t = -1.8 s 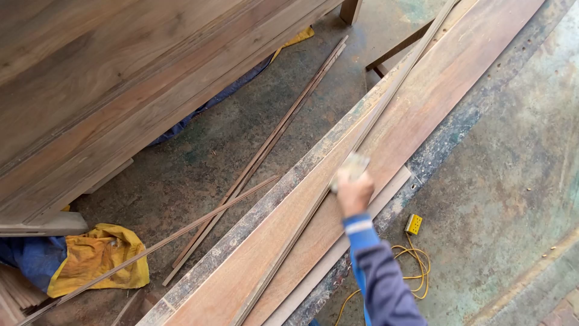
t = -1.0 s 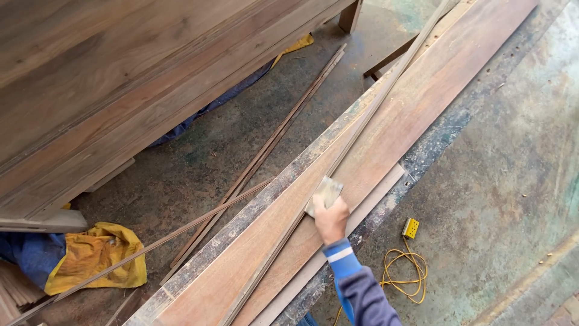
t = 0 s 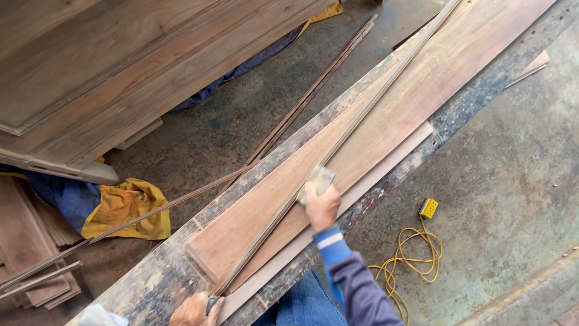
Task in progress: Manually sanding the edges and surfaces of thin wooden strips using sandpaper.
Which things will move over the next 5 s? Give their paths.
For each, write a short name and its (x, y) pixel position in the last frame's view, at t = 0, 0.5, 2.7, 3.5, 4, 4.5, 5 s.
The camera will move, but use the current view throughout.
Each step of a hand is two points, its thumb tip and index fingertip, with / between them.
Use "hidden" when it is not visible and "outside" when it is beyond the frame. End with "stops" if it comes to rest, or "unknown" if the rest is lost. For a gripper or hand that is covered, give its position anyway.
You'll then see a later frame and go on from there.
long thin wooden molding strip: (317, 172) (283, 207) hidden hidden hidden (328, 198) (309, 214)
folded piece of sandpaper: (317, 184) (278, 228) (344, 154) (362, 91) (371, 140) (316, 196) (321, 190)
small gray metal scraper: (213, 303) (211, 302) hidden hidden hidden (228, 307) (216, 319)
right hand: (312, 182)/(317, 186) (271, 229)/(278, 228) (337, 153)/(338, 156) (369, 101)/(368, 85) (372, 154)/(372, 139) (315, 207)/(313, 195) (321, 194)/(317, 196)

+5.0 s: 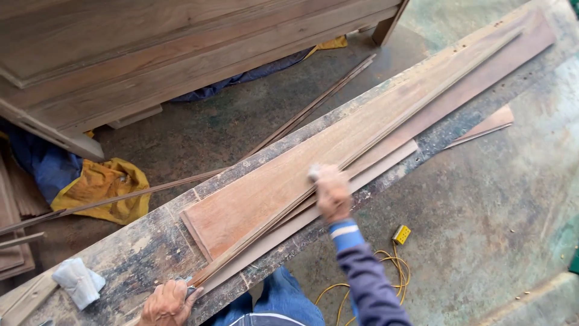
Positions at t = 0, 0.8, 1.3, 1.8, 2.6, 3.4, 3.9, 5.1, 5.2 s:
long thin wooden molding strip: (295, 203) (277, 220) (274, 220) (306, 198) (315, 192) (297, 201) (278, 219) (284, 214) (281, 215)
folded piece of sandpaper: (315, 173) (236, 238) (233, 243) (294, 194) (371, 124) (329, 155) (304, 183) (253, 232) (256, 234)
left hand: (199, 292)/(182, 286) (196, 293)/(177, 296) (196, 292)/(176, 296) (199, 293)/(180, 291) (201, 299)/(183, 294) stops
right hand: (314, 176)/(310, 178) (257, 237)/(252, 229) (246, 254)/(238, 242) (304, 203)/(299, 193) (376, 127)/(368, 136) (329, 158)/(328, 156) (305, 188)/(303, 184) (261, 241)/(255, 231) (269, 239)/(259, 232)

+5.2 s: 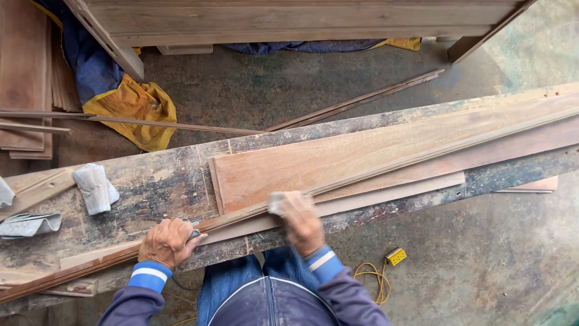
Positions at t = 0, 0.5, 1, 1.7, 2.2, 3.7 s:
long thin wooden molding strip: (303, 195) (294, 194) (285, 195) (288, 198) (298, 197) (286, 200)
folded piece of sandpaper: (277, 203) (276, 200) (295, 192) (306, 188) (317, 186) (297, 190)
right hand: (287, 213)/(281, 202) (295, 212)/(280, 198) (307, 201)/(298, 193) (307, 198)/(308, 187) (320, 196)/(322, 184) (305, 199)/(302, 193)

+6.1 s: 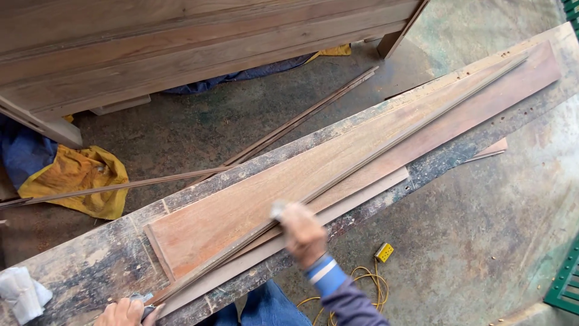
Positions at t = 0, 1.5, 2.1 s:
long thin wooden molding strip: (294, 206) (247, 240) (256, 226)
folded piece of sandpaper: (279, 211) (206, 266) (213, 248)
right hand: (291, 206)/(289, 201) (223, 272)/(218, 259) (226, 259)/(218, 247)

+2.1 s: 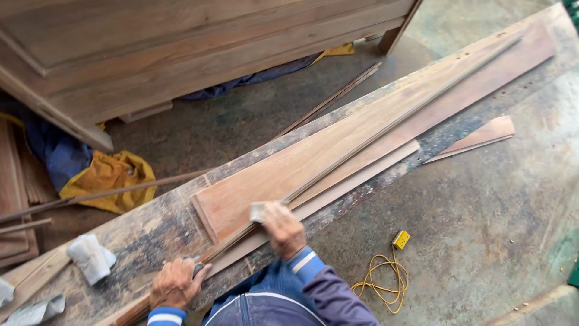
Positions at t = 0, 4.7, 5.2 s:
folded piece of sandpaper: (259, 212) (382, 125) (380, 125)
right hand: (271, 221)/(263, 211) (384, 126)/(380, 122) (386, 124)/(383, 126)

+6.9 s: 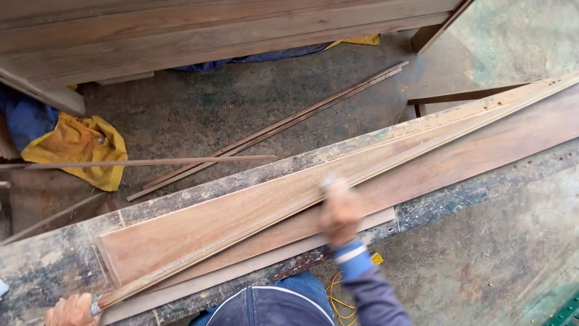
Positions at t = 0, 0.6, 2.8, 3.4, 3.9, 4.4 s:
long thin wooden molding strip: (294, 206) (239, 239) hidden hidden hidden (291, 211)
folded piece of sandpaper: (329, 183) (233, 234) (286, 202) (362, 150) (411, 142) (384, 173)
small gray metal scraper: (95, 307) (94, 317) hidden hidden hidden (126, 319)
left hand: (99, 306)/(88, 302) (99, 314)/(85, 319) unknown
right hand: (333, 190)/(329, 182) (255, 239)/(247, 225) (299, 211)/(298, 196) (372, 151)/(369, 146) (406, 153)/(409, 153) (380, 182)/(383, 185)

